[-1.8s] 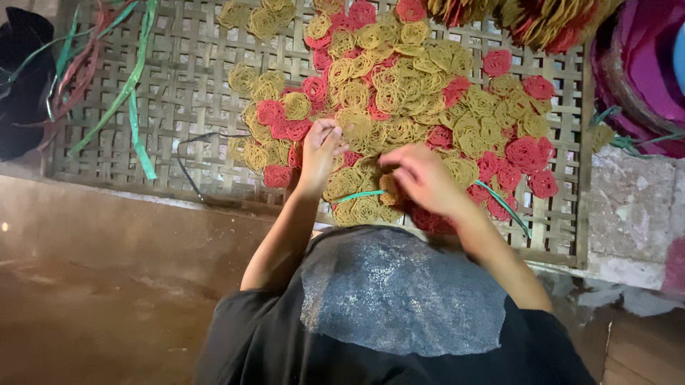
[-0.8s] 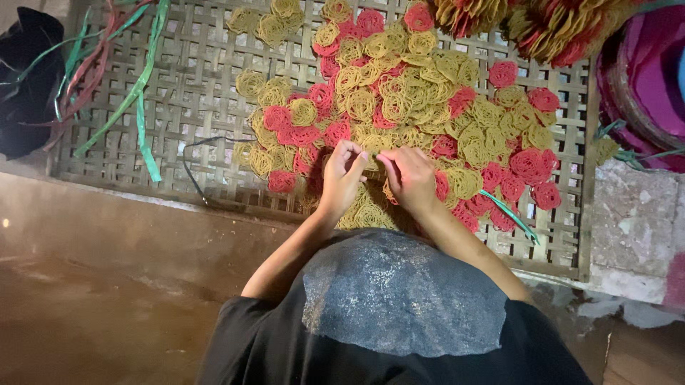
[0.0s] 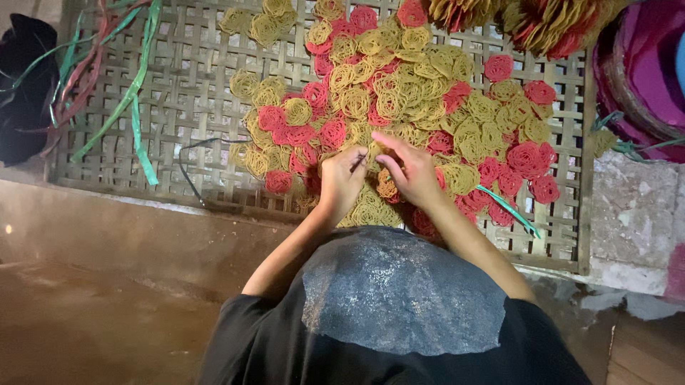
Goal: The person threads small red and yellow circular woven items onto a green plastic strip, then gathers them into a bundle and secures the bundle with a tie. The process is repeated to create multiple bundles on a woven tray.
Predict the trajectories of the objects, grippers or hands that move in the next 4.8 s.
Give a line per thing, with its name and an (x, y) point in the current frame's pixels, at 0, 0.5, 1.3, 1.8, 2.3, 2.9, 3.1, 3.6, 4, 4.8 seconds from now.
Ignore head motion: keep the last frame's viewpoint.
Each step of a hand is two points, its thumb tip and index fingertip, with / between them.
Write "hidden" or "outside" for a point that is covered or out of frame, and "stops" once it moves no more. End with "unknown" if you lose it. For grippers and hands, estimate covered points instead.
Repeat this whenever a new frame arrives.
green plastic strip threaded with woven discs: (389, 186) (389, 180) (389, 176) (387, 177) (388, 176) (398, 173) (397, 172) (390, 170) (391, 172) (397, 172)
yellow woven disc: hidden hidden (357, 134) (374, 139) (387, 141) hidden hidden hidden hidden hidden
yellow woven disc: hidden hidden hidden hidden hidden (356, 101) (359, 101) (372, 120) (389, 127) hidden
left hand: (365, 160)/(371, 152) (372, 149)/(377, 144) (343, 128)/(352, 118) (360, 143)/(368, 130) (375, 148)/(381, 143) (357, 90)/(339, 78) (361, 97)/(351, 93) (368, 121)/(373, 104) (380, 140)/(383, 121) (369, 87)/(369, 59)
right hand: (378, 158)/(379, 134) (395, 169)/(389, 156) (386, 149)/(389, 147) (383, 148)/(388, 150) (393, 147)/(391, 143) (406, 147)/(402, 141) (401, 145)/(397, 144) (390, 136)/(393, 135) (392, 140)/(397, 140) (403, 147)/(395, 145)

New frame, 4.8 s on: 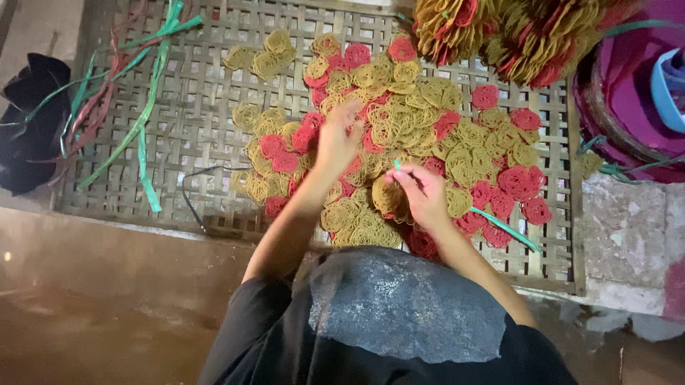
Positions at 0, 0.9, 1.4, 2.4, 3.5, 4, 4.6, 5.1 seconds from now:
green plastic strip threaded with woven discs: (392, 198) (381, 194) (382, 194) (391, 189) (380, 195) (385, 186) stops
yellow woven disc: hidden (365, 142) (390, 156) hidden hidden hidden hidden hidden
yellow woven disc: hidden hidden hidden (378, 112) (386, 160) hidden hidden hidden
yellow woven disc: hidden hidden hidden hidden hidden hidden (361, 127) (374, 141)
left hand: (363, 119)/(362, 95) (357, 154)/(366, 138) (373, 162)/(381, 150) (376, 109)/(370, 101) (373, 167)/(382, 155) (372, 126)/(384, 112) (353, 126)/(362, 121) (364, 155)/(372, 137)
right hand: (397, 174)/(389, 173) (380, 161)/(384, 164) (385, 166)/(385, 161) (401, 164)/(398, 163) (386, 169)/(384, 168) (394, 167)/(387, 165) (390, 156)/(390, 159) (384, 158)/(387, 162)

